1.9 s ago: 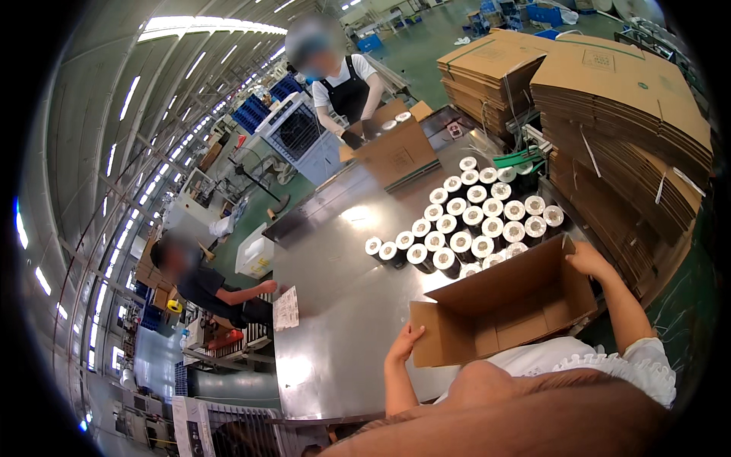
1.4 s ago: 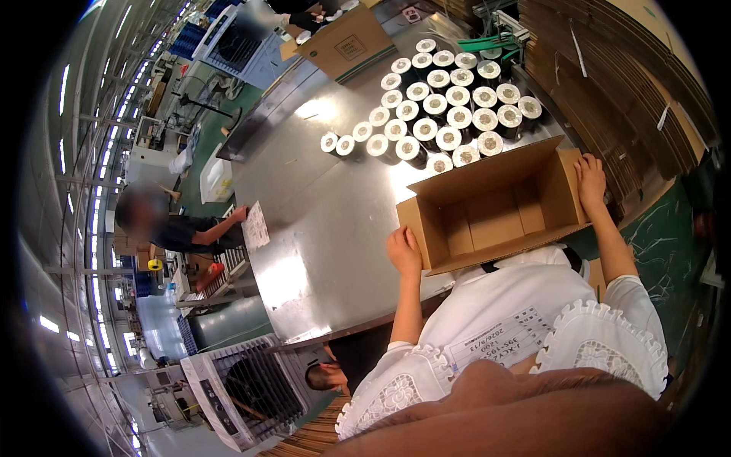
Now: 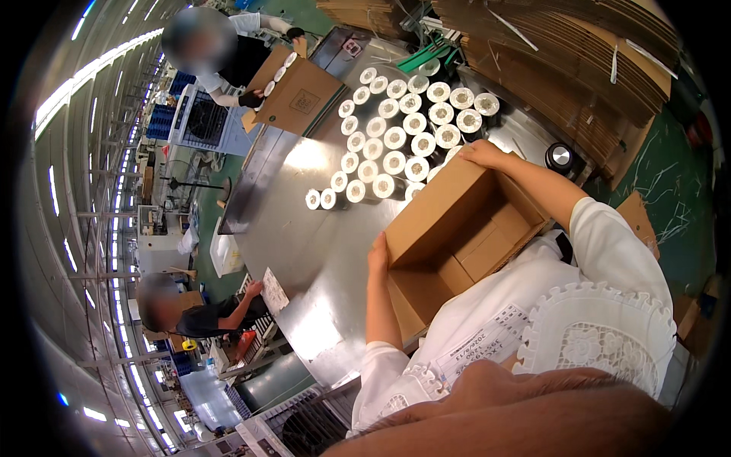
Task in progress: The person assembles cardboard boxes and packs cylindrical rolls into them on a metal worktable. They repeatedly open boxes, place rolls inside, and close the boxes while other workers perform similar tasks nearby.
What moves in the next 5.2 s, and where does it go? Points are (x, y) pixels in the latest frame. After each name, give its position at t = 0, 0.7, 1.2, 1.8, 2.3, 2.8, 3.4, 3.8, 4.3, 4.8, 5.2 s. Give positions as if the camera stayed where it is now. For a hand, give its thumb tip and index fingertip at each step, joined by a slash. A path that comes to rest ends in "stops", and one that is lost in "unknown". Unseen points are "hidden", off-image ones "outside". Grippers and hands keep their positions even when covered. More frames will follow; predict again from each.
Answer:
pair of blue rolls with white ends: (426, 173) (426, 173) (428, 176) (455, 245) (423, 274) (420, 267) stops
pair of blue rolls with white ends: (451, 145) (451, 145) (453, 150) (431, 131) (460, 268) (438, 249) stops
pair of blue rolls with white ends: hidden (409, 201) (409, 201) (409, 201) (409, 201) (409, 205) (389, 208) (447, 245) (474, 250) (454, 245) (454, 245)
pair of blue rolls with white ends: hidden hidden hidden (420, 113) (420, 113) (437, 125) (455, 136) (429, 105) (485, 225) (472, 219) (472, 219)
pair of blue rolls with white ends: hidden hidden hidden (406, 161) (406, 161) (406, 161) (406, 161) (406, 161) (406, 161) (421, 156) (422, 163)
pair of blue rolls with white ends: hidden hidden hidden hidden (480, 115) (480, 115) (480, 115) (480, 115) (480, 115) (487, 118) (493, 121)
left hand: (381, 234)/(383, 241) (444, 219)/(435, 210) (441, 183)/(434, 176) (429, 254)/(431, 248) (451, 243)/(453, 246) (419, 209)/(413, 200) (382, 207)/(372, 203) (413, 241)/(421, 236) (476, 248)/(472, 240) (424, 168)/(422, 155) (430, 169)/(425, 161)
right hand: (460, 158)/(472, 154) (484, 191)/(478, 179) (468, 167)/(457, 150) (482, 152)/(458, 132) (456, 273)/(454, 264) (443, 145)/(441, 130) (459, 148)/(461, 132) (449, 105)/(444, 90) (497, 231)/(494, 223) (486, 130)/(493, 106) (490, 129)/(496, 113)

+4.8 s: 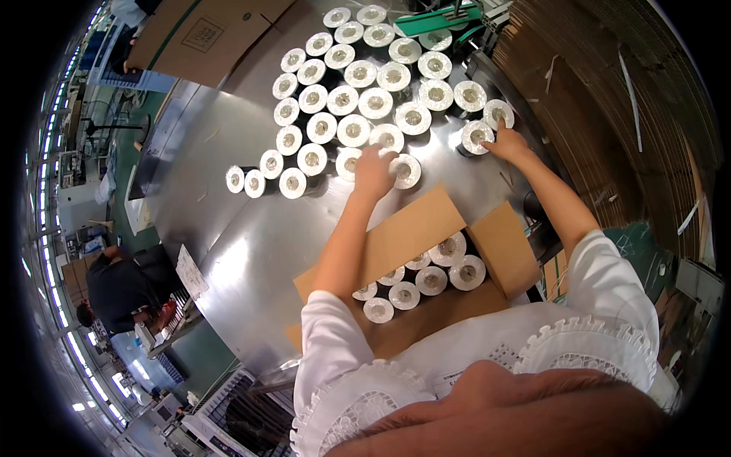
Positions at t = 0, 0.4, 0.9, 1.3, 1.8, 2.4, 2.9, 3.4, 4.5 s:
pair of blue rolls with white ends: (395, 155) (391, 161) (367, 333) (352, 315) stops
pair of blue rolls with white ends: (488, 126) (490, 128) (439, 276) (386, 297) (377, 301) stops
pair of blue rolls with white ends: hidden hidden (331, 165) (331, 165) (331, 168) (311, 184) (406, 295) (409, 281) (408, 289)
pair of blue rolls with white ends: hidden hidden hidden (431, 143) (431, 143) (459, 149) (489, 200) (522, 272) (439, 308)
left hand: (394, 172)/(396, 154) (400, 171)/(394, 157) (354, 346)/(349, 330) (361, 319)/(358, 312) (348, 191)/(334, 168) (295, 199)/(285, 190) (414, 308)/(411, 291) (433, 257)/(431, 243) (444, 275)/(441, 251)
right hand: (484, 141)/(500, 113) (484, 137)/(495, 118) (485, 304)/(461, 277) (400, 309)/(381, 287) (460, 142)/(442, 117) (470, 163)/(459, 136) (524, 207)/(522, 158) (546, 271)/(548, 238) (494, 301)/(471, 290)

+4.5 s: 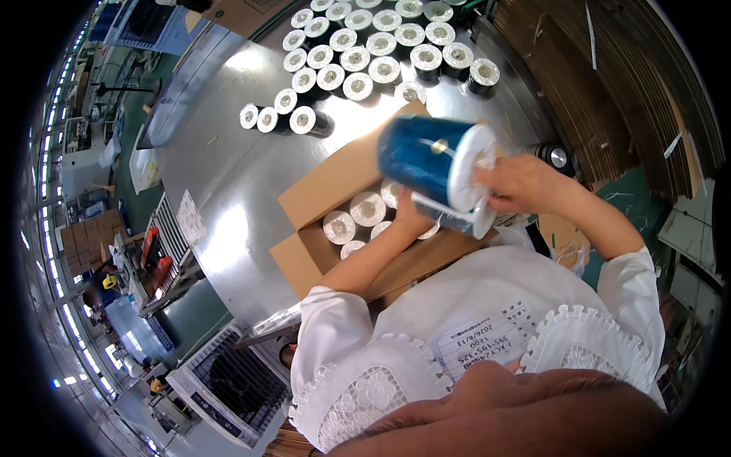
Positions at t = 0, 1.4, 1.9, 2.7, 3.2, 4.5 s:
pair of blue rolls with white ends: (440, 174) (443, 192) (443, 192) (443, 192) (443, 192) hidden
pair of blue rolls with white ends: (384, 91) (394, 89) (330, 249) stops
pair of blue rolls with white ends: (471, 65) (479, 92) (420, 198) (365, 233) stops
pair of blue rolls with white ends: hidden hidden (337, 82) (355, 81) (354, 88) (404, 198)
pair of blue rolls with white ends: hidden hidden (428, 58) (438, 75) (443, 73) (444, 179)
left hand: (445, 199)/(442, 176) (400, 98)/(390, 91) (344, 267)/(337, 252) (351, 102)/(359, 82) (353, 102)/(352, 88) (309, 259)/(281, 259)
right hand: (493, 200)/(470, 174) (485, 107)/(480, 87) (453, 217)/(427, 190) (439, 99)/(443, 79) (446, 85)/(448, 60) (493, 141)/(504, 136)

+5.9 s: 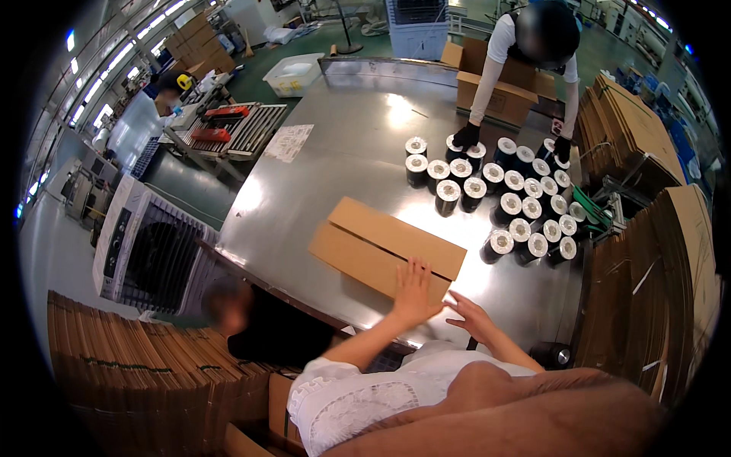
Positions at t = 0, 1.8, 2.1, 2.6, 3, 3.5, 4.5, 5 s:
brown cardboard box: (391, 251) (285, 149) stops
brown cardboard box: (694, 257) (650, 300) (562, 299) (492, 294) (474, 281) (487, 279) (491, 282) (482, 302)
left hand: (444, 303)/(426, 263) (474, 228)/(491, 219) (348, 254)/(360, 243) (404, 249)/(418, 230) (410, 258)/(436, 246) (415, 268)/(422, 279) (461, 290)/(451, 280) (445, 276)/(447, 249)
right hand: (460, 303)/(451, 294) (627, 392)/(636, 385) (576, 354)/(584, 349) (541, 320)/(558, 305) (558, 276)/(564, 269) (591, 289)/(599, 291) (553, 287)/(557, 271) (530, 304)/(541, 277)

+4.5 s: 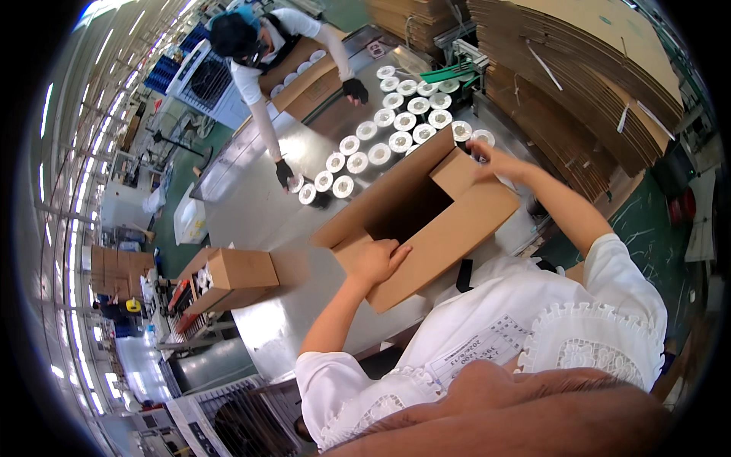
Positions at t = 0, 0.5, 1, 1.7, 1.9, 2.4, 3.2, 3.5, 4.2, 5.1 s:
brown cardboard box: (417, 223) (424, 244) (373, 280) (450, 214) (453, 218) (461, 221) (450, 248) (447, 252) (438, 255) (438, 255)
pair of blue rolls with white ends: hidden hidden hidden hidden hidden hidden (412, 182) (412, 182) (410, 192) (404, 274)
pair of blue rolls with white ends: hidden hidden hidden hidden hidden hidden (455, 176) (455, 176) (453, 186) (463, 248)
left hand: (405, 250)/(394, 250) (385, 253)/(369, 234) (299, 309)/(294, 304) (382, 261)/(376, 255) (383, 259)/(371, 257) (381, 255)/(372, 262) (430, 206)/(412, 208) (425, 201)/(417, 218) (413, 203)/(417, 191) (414, 281)/(409, 272)
right hand: (470, 168)/(465, 151) (463, 202)/(457, 171) (446, 239)/(442, 240) (392, 293)/(387, 290) (421, 264)/(417, 257) (544, 193)/(545, 179) (510, 221)/(507, 211) (510, 231)/(506, 216) (464, 201)/(455, 184) (486, 254)/(467, 241)

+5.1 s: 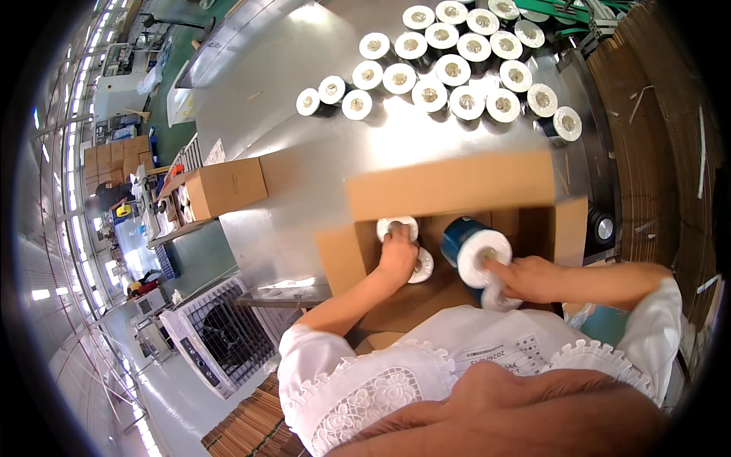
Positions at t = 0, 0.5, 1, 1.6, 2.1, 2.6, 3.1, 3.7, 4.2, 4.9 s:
pair of blue rolls with white ends: (484, 263) (437, 233) (440, 226) (440, 226) (440, 226) (440, 226) (440, 226) (440, 226) hidden hidden
pair of blue rolls with white ends: (345, 98) (345, 98) (352, 113) (486, 257) (459, 230) (471, 226) stops
pair of blue rolls with white ends: (523, 103) (523, 103) (523, 103) (536, 92) (500, 248) (505, 222) stops
pair of blue rolls with white ends: (449, 99) (449, 99) (449, 99) (449, 99) (449, 99) (449, 99) (438, 112) (431, 123) (411, 262) (386, 239)
pair of blue rolls with white ends: hidden hidden hidden hidden (557, 115) (557, 115) (550, 116) (526, 140) (531, 209) (424, 235)
left hand: (415, 260)/(412, 247) (364, 124)/(361, 105) (359, 113)/(349, 106) (451, 251)/(456, 235) (468, 229)/(467, 213) (459, 129)/(447, 117) (454, 115)/(429, 104) (431, 118)/(420, 118) (382, 265)/(382, 250) (412, 124)/(407, 104)
right hand: (505, 290)/(492, 261) (427, 273)/(423, 266) (530, 132)/(538, 110) (546, 114)/(548, 81) (510, 269)/(504, 236) (548, 133)/(555, 134) (539, 118)/(563, 115) (526, 152)/(531, 128) (555, 251)/(550, 217) (491, 140)/(488, 131)

